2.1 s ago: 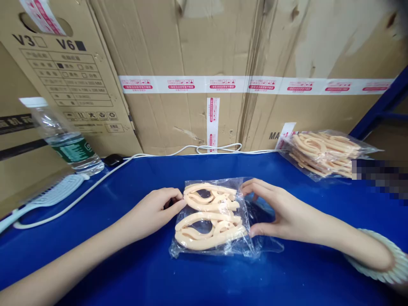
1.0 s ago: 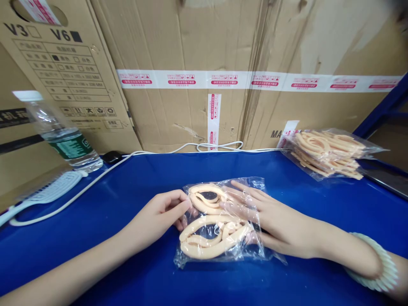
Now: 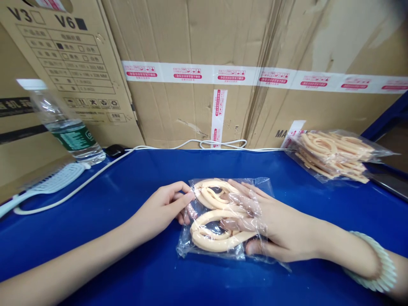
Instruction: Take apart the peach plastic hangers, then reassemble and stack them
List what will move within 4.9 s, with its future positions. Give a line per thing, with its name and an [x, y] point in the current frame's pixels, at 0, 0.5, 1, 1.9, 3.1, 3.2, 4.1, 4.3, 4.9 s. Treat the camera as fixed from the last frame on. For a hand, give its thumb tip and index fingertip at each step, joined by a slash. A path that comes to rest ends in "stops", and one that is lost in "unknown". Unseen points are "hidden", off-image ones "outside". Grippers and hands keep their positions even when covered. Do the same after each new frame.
clear plastic bag: [224, 220] [223, 217] [220, 226] [186, 199] [153, 163] [148, 164] stops
stack of folded peach hangers: [221, 217] [227, 214] [224, 224] [235, 208] [235, 205] [235, 206] [228, 186] [219, 165] [216, 156]
left hand: [200, 194]/[194, 201] [195, 190]/[187, 198] [199, 206]/[203, 190] [163, 183]/[178, 167] [122, 146]/[118, 141] [117, 143]/[107, 129] [163, 159]/[167, 141] [189, 215]/[213, 209] [195, 221]/[216, 210]
right hand: [246, 254]/[221, 226] [249, 250]/[224, 222] [246, 274]/[212, 231] [253, 244]/[242, 224] [254, 235]/[230, 207] [254, 234]/[230, 205] [238, 207]/[223, 181] [226, 181]/[214, 161] [221, 168]/[224, 155]

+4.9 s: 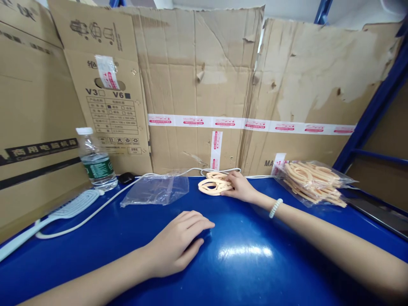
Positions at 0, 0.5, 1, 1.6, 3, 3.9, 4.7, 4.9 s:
stack of folded peach hangers: [215, 183] [216, 183] [224, 183] stops
peach hanger body arm: hidden hidden [223, 220] [219, 220] [202, 266] [198, 281] [192, 261] [190, 250]
peach hanger end clip: hidden hidden hidden hidden [255, 227] [257, 250] [252, 190] [257, 204]
left hand: [200, 240]/[217, 230] [202, 242]/[219, 233] [211, 225]/[207, 203] [212, 223]/[212, 218] [221, 244]/[225, 240] [219, 250]/[218, 270] [218, 230]/[224, 244] [213, 221]/[218, 225]
right hand: [221, 194]/[223, 182] [225, 180]/[226, 180] [238, 207]/[238, 207] [235, 224]/[239, 229] [233, 238]/[232, 242] [237, 255]/[228, 258] [252, 199]/[246, 184] [258, 210]/[249, 193]

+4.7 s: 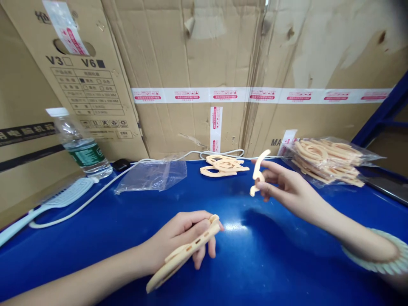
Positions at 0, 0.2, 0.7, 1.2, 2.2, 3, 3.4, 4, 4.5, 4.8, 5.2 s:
peach hanger body arm: [185, 253] [183, 242] [196, 226] [198, 233] [203, 219] [194, 208] stops
peach hanger end clip: [258, 173] [262, 188] [269, 201] [269, 201] [269, 201] hidden hidden [267, 199] stops
curved peach hanger arm: hidden hidden hidden hidden [252, 207] [270, 190] [251, 197] [255, 200] stops
left hand: [215, 219]/[223, 232] [209, 209]/[216, 212] [199, 200]/[206, 190] [207, 215]/[210, 190] [212, 209]/[213, 218] [196, 192]/[199, 208] [195, 192]/[199, 206] [197, 192]/[200, 203] [202, 198]/[203, 202] [202, 204]/[203, 203] [202, 205]/[202, 204]
right hand: [256, 183]/[249, 165] [263, 193]/[252, 175] [268, 189]/[264, 182] [231, 262]/[207, 249] [234, 228]/[237, 239] [253, 202]/[241, 202] [259, 213]/[254, 224] [279, 215]/[274, 213] [271, 198]/[259, 188] [279, 213]/[256, 196] [277, 207]/[259, 194]

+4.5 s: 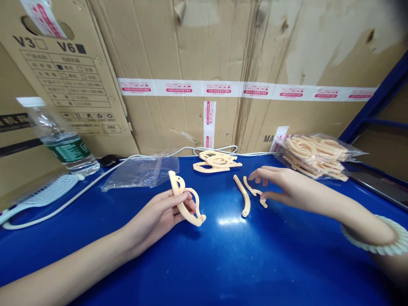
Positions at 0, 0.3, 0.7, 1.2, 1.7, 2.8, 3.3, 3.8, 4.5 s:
peach hanger body arm: [183, 202] [184, 202] [182, 202] [183, 203] [187, 209] [194, 222] [194, 227] [198, 232] [205, 217]
peach hanger end clip: hidden hidden hidden hidden hidden hidden hidden [209, 211] [250, 246]
peach hanger hook: hidden hidden hidden hidden hidden [211, 219] [223, 249] [227, 264] [194, 271]
left hand: [191, 194]/[193, 198] [192, 200]/[193, 199] [192, 201]/[192, 200] [192, 202]/[193, 201] [199, 202]/[200, 204] [207, 217]/[207, 209] [207, 218]/[206, 210] [209, 225]/[212, 217] [205, 221]/[216, 208]
right hand: [261, 193]/[250, 183] [268, 207]/[247, 191] [266, 201]/[250, 189] [257, 202]/[250, 192] [242, 211]/[238, 202] [224, 251]/[205, 243] [228, 234]/[214, 218] [225, 226]/[210, 211] [219, 215]/[222, 225]

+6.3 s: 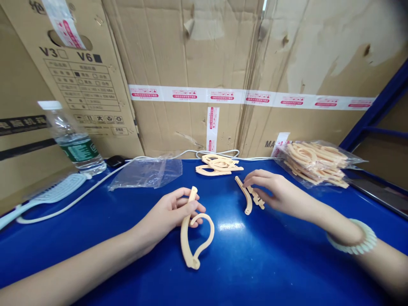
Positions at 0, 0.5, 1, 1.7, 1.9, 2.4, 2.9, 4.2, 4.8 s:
peach hanger body arm: [186, 228] [192, 230] [193, 228] [182, 212] [185, 216] [187, 215] [192, 199] [198, 190] [198, 191]
peach hanger hook: [205, 236] [212, 232] [222, 220] [233, 215] [233, 215] [232, 220] [234, 190] [225, 195] [225, 195]
left hand: [203, 199]/[200, 199] [209, 204]/[199, 202] [202, 211]/[187, 174] [209, 237]/[211, 249] [211, 238]/[211, 245] [209, 244]/[208, 263] [198, 222]/[214, 235] [203, 232]/[211, 210] [204, 232]/[211, 210]
right hand: [256, 189]/[243, 190] [224, 259]/[215, 249] [218, 254]/[218, 249] [225, 245]/[223, 242] [225, 245]/[223, 242] [219, 263]/[219, 255] [234, 209]/[227, 206] [248, 203]/[240, 201] [261, 205]/[250, 199]

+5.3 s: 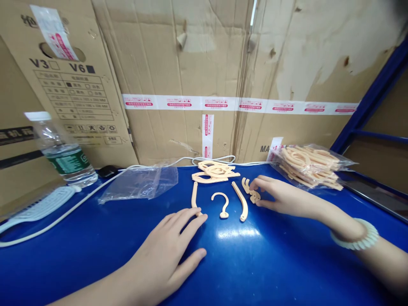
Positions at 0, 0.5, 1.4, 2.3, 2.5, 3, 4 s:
folding peach hanger: hidden hidden [221, 169] [230, 168] [233, 181] [222, 251] [213, 225]
left hand: [201, 246]/[209, 219] [203, 255]/[213, 233] [202, 263]/[217, 256] [200, 261]/[215, 265] [197, 242]/[211, 242] [209, 242]/[210, 229] [195, 210]/[196, 217]
right hand: [256, 201]/[253, 196] [238, 220]/[226, 212] [232, 181]/[223, 164] [236, 172]/[232, 161] [244, 183]/[236, 171] [231, 252]/[218, 230] [251, 185]/[251, 192]

